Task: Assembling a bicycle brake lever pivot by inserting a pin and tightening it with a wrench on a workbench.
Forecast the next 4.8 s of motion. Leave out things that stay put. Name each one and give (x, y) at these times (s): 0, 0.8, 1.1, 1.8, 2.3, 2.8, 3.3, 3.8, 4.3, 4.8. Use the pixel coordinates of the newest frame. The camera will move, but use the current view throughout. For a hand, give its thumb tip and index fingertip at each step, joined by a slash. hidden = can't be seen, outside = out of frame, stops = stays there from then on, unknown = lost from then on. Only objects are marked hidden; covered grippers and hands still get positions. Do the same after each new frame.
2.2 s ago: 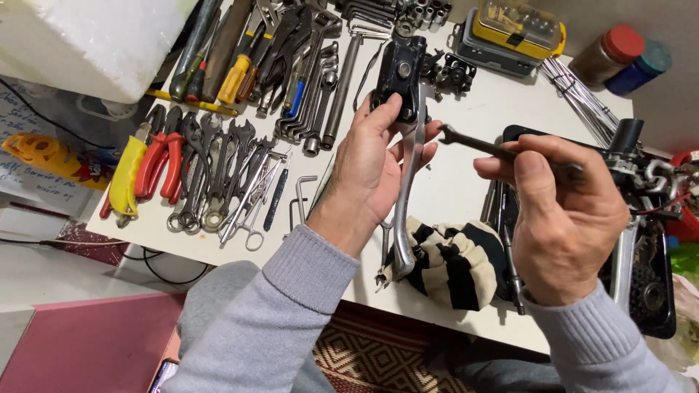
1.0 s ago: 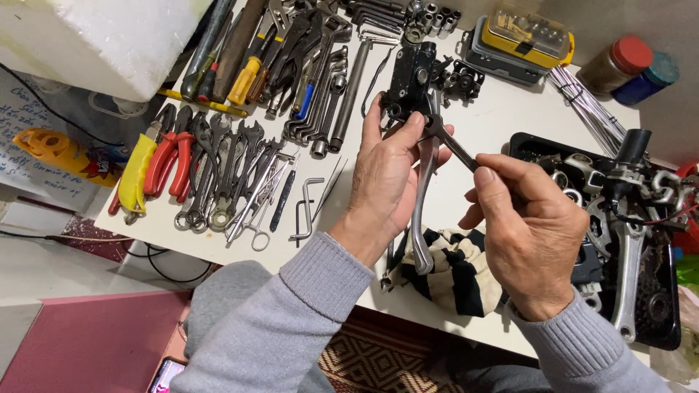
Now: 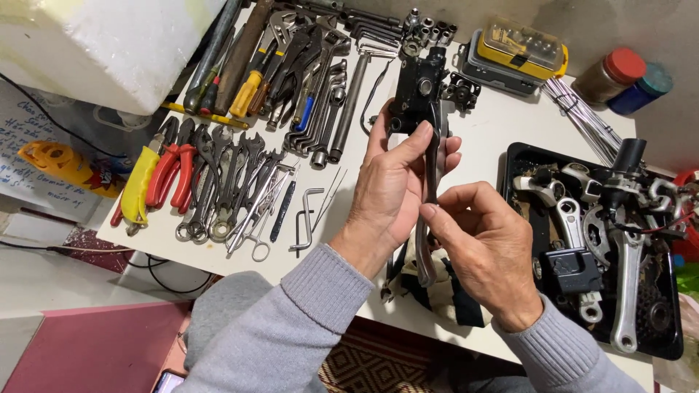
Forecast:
brake lever with black master cylinder: (426, 144) (445, 151) (443, 148) (414, 122) (417, 125) (416, 125) (419, 127) (419, 131) (416, 128) (431, 144)
dark steel wrench: (431, 180) (443, 173) (438, 169) (409, 146) (411, 150) (408, 152) (410, 152) (410, 155) (409, 153) (421, 172)
dark open-ended wrench: (390, 270) (390, 270) (390, 270) (393, 266) (394, 245) (390, 249) (390, 245) (392, 255) (469, 210) (511, 188)
left hand: (423, 131)/(406, 95) (427, 132)/(455, 133) (421, 128)/(452, 130) (394, 98)/(427, 94) (399, 103)/(432, 90) (397, 103)/(428, 101) (398, 106)/(430, 104) (399, 109)/(428, 103) (398, 106)/(427, 102) (414, 119)/(438, 120)
right hand: (427, 216)/(435, 210) (448, 212)/(441, 200) (446, 211)/(443, 204) (385, 266)/(405, 267) (395, 265)/(405, 265) (394, 258)/(403, 265) (393, 260)/(392, 257) (398, 277)/(406, 264) (469, 210)/(469, 206) (521, 198)/(521, 189)

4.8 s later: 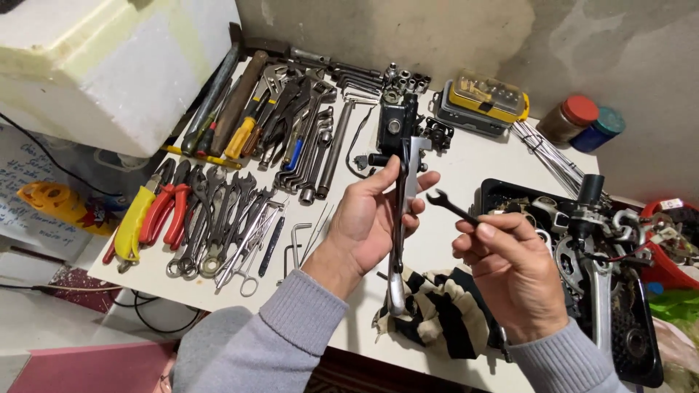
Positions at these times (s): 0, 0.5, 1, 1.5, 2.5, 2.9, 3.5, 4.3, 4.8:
brake lever with black master cylinder: (407, 183) (414, 188) (418, 195) (424, 195) (427, 195) (428, 196) (433, 200) (428, 203) (428, 204)
dark steel wrench: (400, 207) (406, 210) (412, 215) (416, 214) (420, 215) (421, 216) (424, 222) stops
dark open-ended wrench: (472, 221) (458, 229) (459, 217) (450, 219) (451, 223) (457, 223) (517, 195) (465, 235) (457, 234)
left hand: (390, 162)/(412, 163) (398, 165)/(420, 171) (404, 168)/(431, 165) (409, 171)/(440, 175) (415, 172)/(446, 176) (417, 178)/(439, 178) (423, 182)/(438, 192) (417, 178)/(440, 185) (415, 178)/(441, 186)
right hand: (489, 229)/(488, 221) (474, 232)/(439, 241) (469, 224)/(441, 233) (453, 232)/(426, 232) (460, 232)/(433, 237) (468, 230)/(447, 216) (523, 191)/(500, 184) (453, 242)/(457, 227) (449, 244)/(449, 225)

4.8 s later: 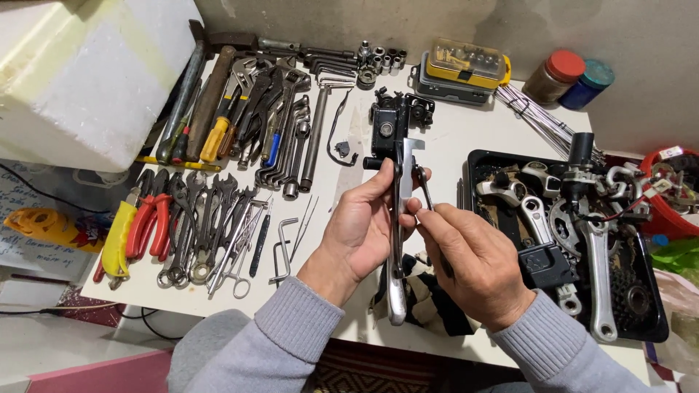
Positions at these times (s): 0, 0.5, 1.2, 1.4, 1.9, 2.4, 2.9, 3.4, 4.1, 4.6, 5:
brake lever with black master cylinder: (401, 188) (401, 190) (399, 191) (399, 190) (407, 188) (406, 191) (406, 194) (414, 195) (409, 195) (409, 195) (422, 202)
dark steel wrench: (395, 210) (395, 212) (394, 214) (393, 213) (397, 212) (398, 214) (399, 215) (404, 219) (400, 219) (402, 217) (410, 223)
dark open-ended wrench: (433, 216) (433, 216) (427, 214) (427, 214) (469, 206) (494, 197) (452, 219) (474, 208) (472, 212) (452, 218) (488, 198)
left hand: (384, 163)/(413, 167) (383, 160)/(396, 176) (385, 162)/(411, 171) (384, 162)/(413, 171) (393, 162)/(411, 175) (393, 167)/(422, 165) (393, 169)/(408, 173) (402, 171)/(418, 186) (398, 169)/(425, 176) (398, 171)/(412, 184) (414, 181)/(432, 190)
right hand: (426, 227)/(421, 208) (424, 221)/(417, 212) (423, 216)/(414, 210) (423, 214)/(412, 205) (444, 206)/(443, 191) (473, 210)/(480, 189) (427, 227)/(439, 203) (452, 223)/(456, 198) (451, 219)/(458, 202) (431, 225)/(441, 207) (473, 206)/(466, 192)

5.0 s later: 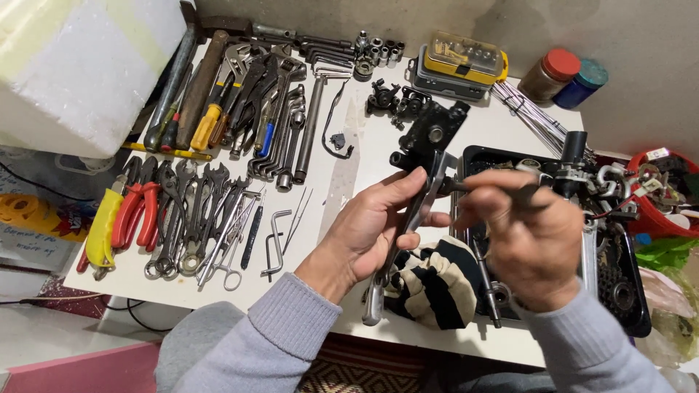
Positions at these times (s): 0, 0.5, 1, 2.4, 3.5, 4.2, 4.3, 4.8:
brake lever with black master cylinder: (423, 194) (414, 189) (408, 185) (403, 187) (416, 195) (420, 191) stops
dark steel wrench: (410, 216) (404, 213) (399, 209) (396, 209) (405, 214) stops
dark open-ended wrench: (491, 192) (526, 175) (453, 212) (445, 210) (482, 194) (513, 173) (519, 168) (473, 217)
left hand: (416, 173)/(434, 183) (404, 164)/(435, 170) (393, 157)/(422, 168) (392, 160)/(412, 175) (408, 168)/(430, 180) (408, 167)/(427, 186) (409, 166)/(443, 185) (402, 164)/(431, 180)
right hand: (477, 200)/(470, 185) (547, 166)/(518, 169) (434, 221)/(447, 202) (437, 217)/(440, 191) (463, 201)/(460, 188) (518, 171)/(501, 165) (534, 161)/(513, 160) (453, 219)/(466, 199)

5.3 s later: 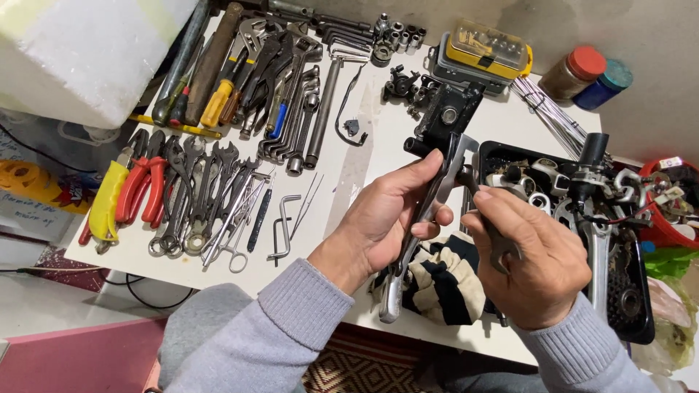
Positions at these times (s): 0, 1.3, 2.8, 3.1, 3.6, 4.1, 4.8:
dark open-ended wrench: (485, 216) (530, 199) (458, 221) stops
right hand: (470, 213)/(485, 199) (511, 211)/(521, 191) (449, 223)/(451, 213) (455, 223)/(457, 210) (457, 220)/(460, 208) stops

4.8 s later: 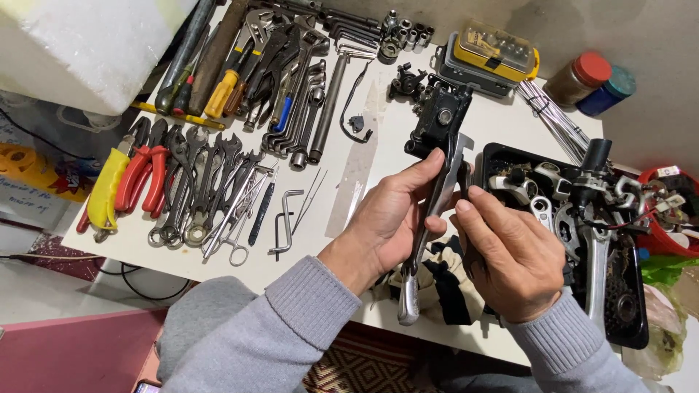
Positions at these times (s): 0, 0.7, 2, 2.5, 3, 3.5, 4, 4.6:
brake lever with black master cylinder: (443, 183) (444, 181) (459, 189) (452, 185) (449, 186) (447, 185) (443, 187) (436, 186)
dark open-ended wrench: (465, 214) (473, 213) (586, 178) (496, 223) (475, 222) (470, 220) (463, 219) (459, 217)
left hand: (435, 151)/(458, 167) (432, 150)/(449, 167) (450, 160)/(485, 182) (442, 157)/(464, 181) (440, 157)/(462, 181) (437, 156)/(453, 179) (436, 156)/(452, 177) (427, 156)/(442, 173)
right hand: (461, 214)/(462, 203) (466, 210)/(472, 201) (591, 179)/(584, 163) (477, 219)/(495, 211) (469, 226)/(475, 214) (462, 226)/(463, 215) (454, 226)/(458, 221) (455, 227)/(454, 221)

